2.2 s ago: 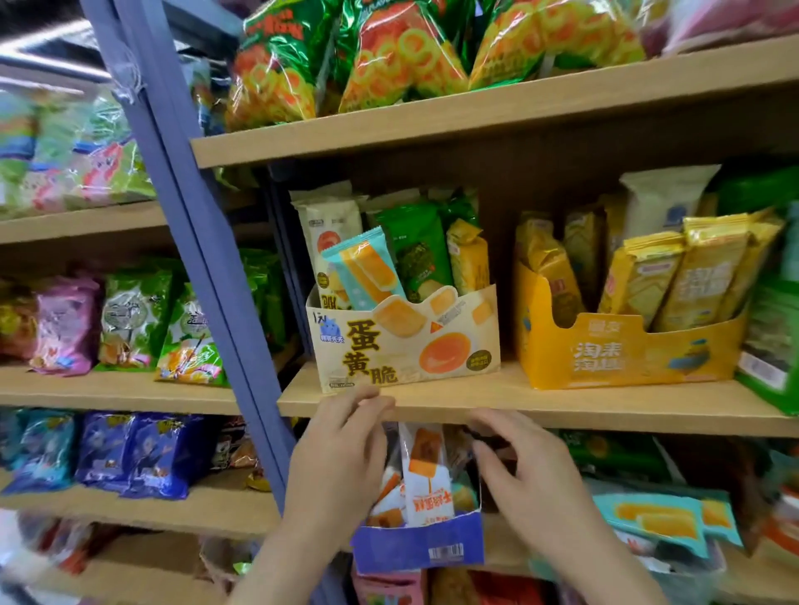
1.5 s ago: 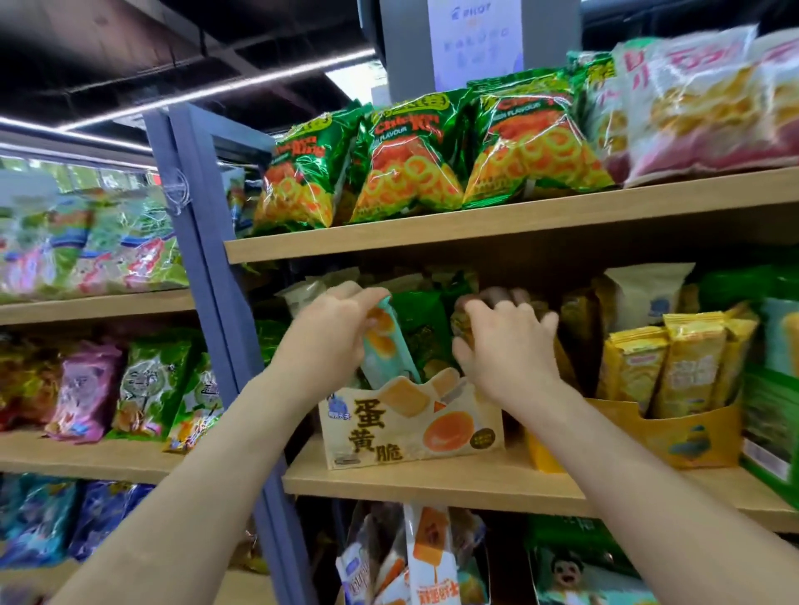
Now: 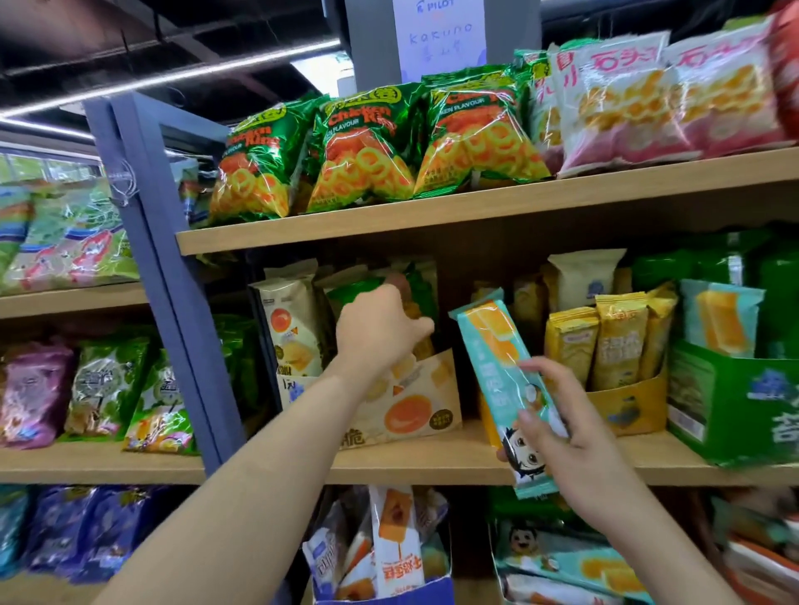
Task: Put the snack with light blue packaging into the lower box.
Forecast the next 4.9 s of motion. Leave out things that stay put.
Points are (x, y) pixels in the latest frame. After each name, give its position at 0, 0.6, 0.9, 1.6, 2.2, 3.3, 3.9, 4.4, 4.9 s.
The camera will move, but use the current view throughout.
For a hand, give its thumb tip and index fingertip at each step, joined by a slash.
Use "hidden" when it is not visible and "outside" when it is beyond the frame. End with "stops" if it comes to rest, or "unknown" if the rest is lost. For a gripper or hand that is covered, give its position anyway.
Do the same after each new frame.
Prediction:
light blue snack packet: (509, 389) (569, 297) (543, 352) (710, 364) (624, 396) (616, 604) (602, 570) (599, 563) (593, 549)
yellow cracker packet: (402, 306) (431, 344) (481, 437) (487, 283) (510, 343) (520, 349) stops
light blue display box: (568, 580) (568, 580) (568, 580) (568, 580) (568, 580) (568, 580) (568, 580) (568, 580) (647, 583)
left hand: (428, 311)/(399, 308) (448, 384)/(466, 307) (475, 441)/(487, 424) (491, 275)/(477, 225) (504, 333)/(501, 314) (549, 569)/(527, 518) (553, 569)/(534, 534) (556, 570)/(549, 514) (554, 552)/(534, 517)
right hand: (511, 410)/(509, 367) (455, 430)/(506, 307) (523, 512)/(515, 391) (642, 433)/(640, 403) (619, 433)/(615, 385) (673, 604)/(656, 577) (616, 563)/(647, 514) (621, 580)/(606, 503) (624, 587)/(622, 542)

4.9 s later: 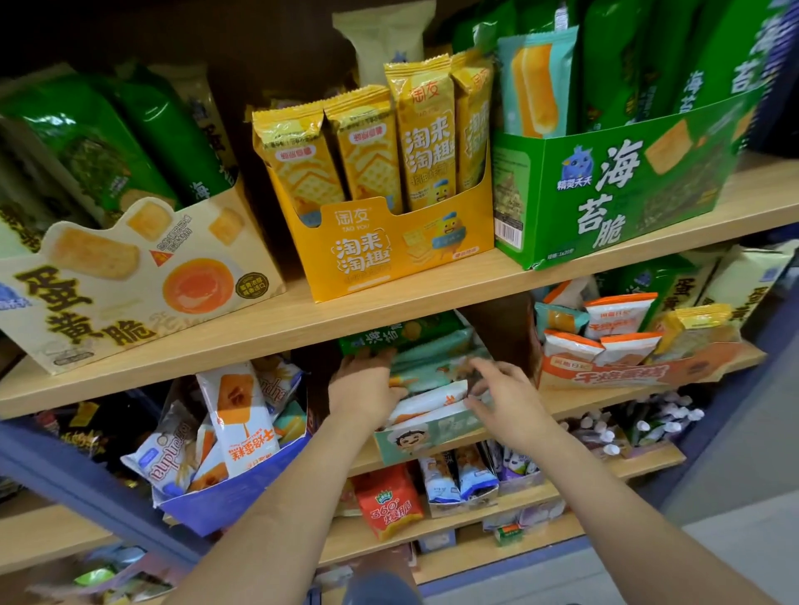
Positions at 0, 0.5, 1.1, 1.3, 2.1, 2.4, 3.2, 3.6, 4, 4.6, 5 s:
light blue snack packet: (431, 374) (447, 397) (444, 372) (451, 382) (463, 381) stops
green seaweed snack packet: (399, 333) (399, 333) (399, 333) (399, 333) (399, 333) (401, 376) (388, 234) hidden outside (724, 10) (693, 22)
left hand: (407, 385)/(391, 360) (438, 423)/(419, 394) (435, 388)/(417, 361) (446, 389)/(424, 373) (463, 410)/(481, 402) (400, 422)/(360, 387) (426, 321)/(277, 81) outside (619, 63)/outside (686, 89)/(659, 66) (543, 192)/(547, 135)
right hand: (463, 396)/(465, 360) (518, 410)/(506, 398) (489, 414)/(485, 399) (492, 405)/(488, 389) (477, 429)/(480, 391) (476, 429)/(486, 390) (376, 367)/(400, 277) (674, 106)/outside outside (674, 36)/outside (612, 150)/(608, 100)

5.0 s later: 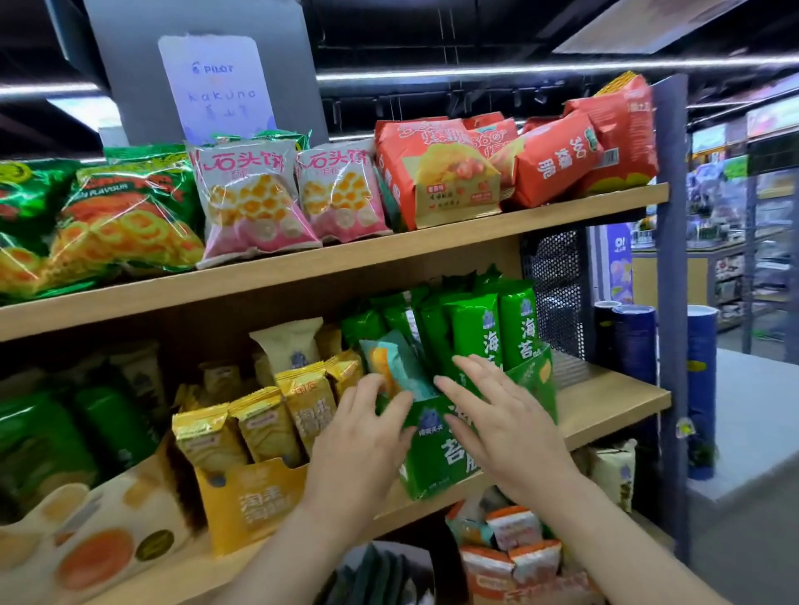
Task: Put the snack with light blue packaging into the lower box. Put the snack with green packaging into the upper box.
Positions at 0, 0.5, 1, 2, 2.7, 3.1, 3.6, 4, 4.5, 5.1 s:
green seaweed snack packet: (115, 427) (115, 427) (115, 427) (25, 460) (15, 446) (227, 365) (448, 327) (439, 336) (441, 317) (441, 317)
green seaweed snack packet: (40, 449) (40, 449) (40, 449) outside outside outside (240, 403) (363, 340) (472, 356) (531, 356)
pair of light blue snack packets: (397, 367) (397, 367) (397, 367) (397, 367) (397, 367) (397, 367) (397, 367) (409, 368) (425, 369) (447, 371)
green seaweed display box: (462, 430) (462, 430) (462, 430) (462, 430) (462, 430) (462, 430) (462, 430) (462, 430) (462, 430) (467, 447)
cream egg-yolk crisp display box: (81, 539) (81, 539) (81, 539) outside (62, 561) stops
left hand: (408, 442)/(404, 401) (340, 529)/(356, 506) (20, 578)/(44, 529) outside outside outside (305, 396)/(263, 323) (395, 307)/(352, 263) (424, 361)/(428, 320) (447, 353)/(445, 325)
right hand: (448, 412)/(441, 376) (461, 455)/(453, 404) (157, 550)/(137, 512) (10, 518)/(78, 473) outside/(55, 413) (236, 349)/(299, 325) (425, 344)/(469, 306) (431, 370)/(471, 294) (435, 372)/(461, 331) (523, 330)/(508, 313)

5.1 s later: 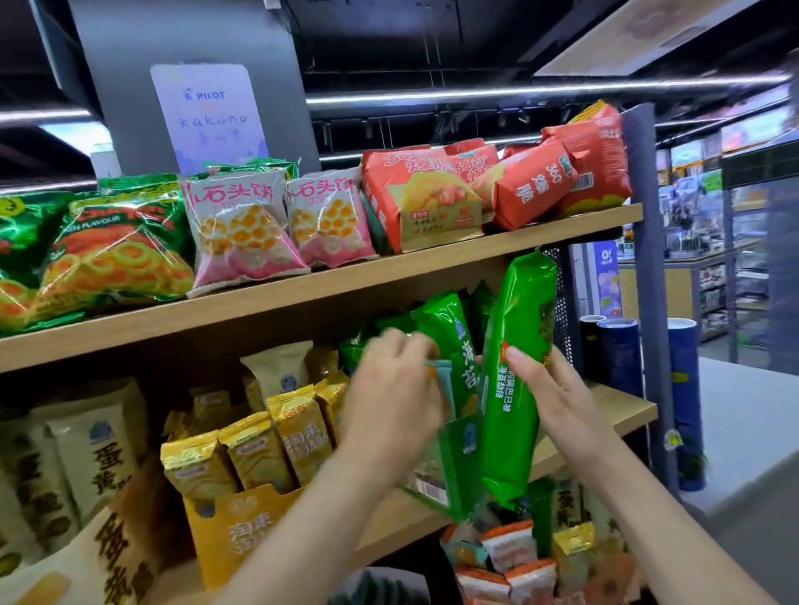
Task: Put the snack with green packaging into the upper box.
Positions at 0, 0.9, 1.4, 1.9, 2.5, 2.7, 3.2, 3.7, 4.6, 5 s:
green seaweed snack packet: (516, 374) (530, 357) (454, 321) (453, 350) (416, 360) stops
pair of light blue snack packets: (437, 389) (374, 314) (289, 388) (381, 410) (531, 385) (533, 396) (494, 401) (477, 418) (507, 507) outside
green seaweed display box: (459, 464) (464, 466) (464, 466) (464, 466) (464, 466) (464, 466) (464, 464) (467, 453) (471, 440) (464, 437)
left hand: (437, 372)/(434, 344) (391, 304)/(367, 282) (301, 369)/(272, 348) (390, 370)/(339, 295) (463, 333)/(425, 282) (430, 367)/(403, 317) (408, 332)/(404, 308) (441, 346)/(436, 306) (411, 420)/(401, 407) outside/(466, 598)
right hand: (508, 348)/(494, 331) (520, 332)/(518, 329) (416, 339)/(459, 308) (442, 391)/(481, 344) (493, 412)/(516, 367) (499, 427)/(514, 381) (464, 436)/(489, 392) (445, 433)/(464, 394) (475, 490)/(492, 471) outside

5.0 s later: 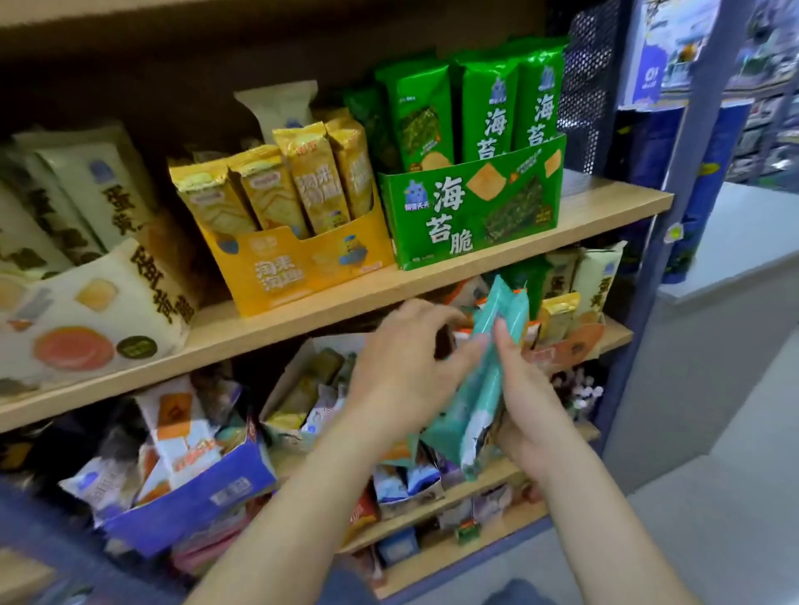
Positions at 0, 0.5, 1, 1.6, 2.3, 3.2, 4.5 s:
light blue display box: (322, 399) (322, 399) (322, 399) (322, 399) (322, 399) (341, 398) (343, 393)
pair of light blue snack packets: (482, 374) (386, 449) (365, 443) (391, 488) (405, 472) (450, 449) (395, 448)
left hand: (484, 333)/(467, 312) (354, 462)/(359, 438) (314, 462)/(316, 448) (366, 483)/(355, 446) (372, 480)/(376, 459) (409, 442)/(396, 422) (369, 455)/(379, 418)
right hand: (498, 318)/(464, 332) (387, 441)/(374, 419) (401, 438)/(394, 409) (386, 469)/(365, 451) (413, 432)/(413, 426) (427, 419)/(429, 418) (390, 461)/(370, 410)

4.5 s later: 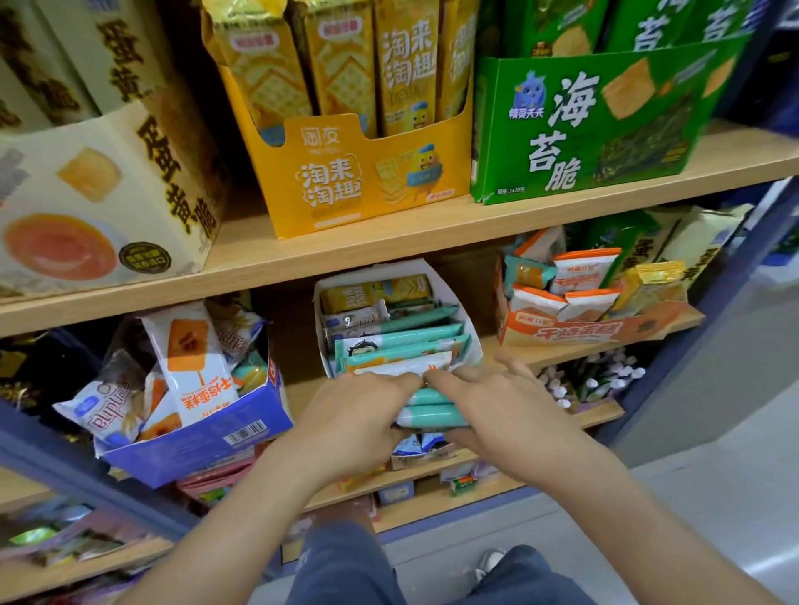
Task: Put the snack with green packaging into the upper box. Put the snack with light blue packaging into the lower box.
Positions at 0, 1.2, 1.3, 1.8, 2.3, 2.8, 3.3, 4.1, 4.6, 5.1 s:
pair of light blue snack packets: (431, 407) (472, 326) (474, 302) (395, 340) (419, 364) (384, 363) stops
pair of white and orange cake packets: (406, 368) (392, 341) (381, 331) (340, 318) (362, 359) (454, 351) (587, 356) (772, 226) (687, 255) (655, 259)
left hand: (416, 417)/(430, 377) (399, 353)/(373, 343) (381, 338)/(351, 350) (335, 320)/(325, 334) (357, 355)/(348, 333) (478, 400)/(450, 344) (584, 348)/(571, 327) (719, 212)/(753, 176) (645, 256)/(654, 238) (644, 299)/(653, 271)
right hand: (441, 428)/(420, 365) (471, 352)/(477, 328) (464, 327)/(471, 292) (403, 360)/(397, 315) (396, 325)/(397, 313) (452, 365)/(448, 348) (591, 377)/(573, 351) (775, 239)/outside (701, 263)/(710, 237) (670, 272)/(679, 247)

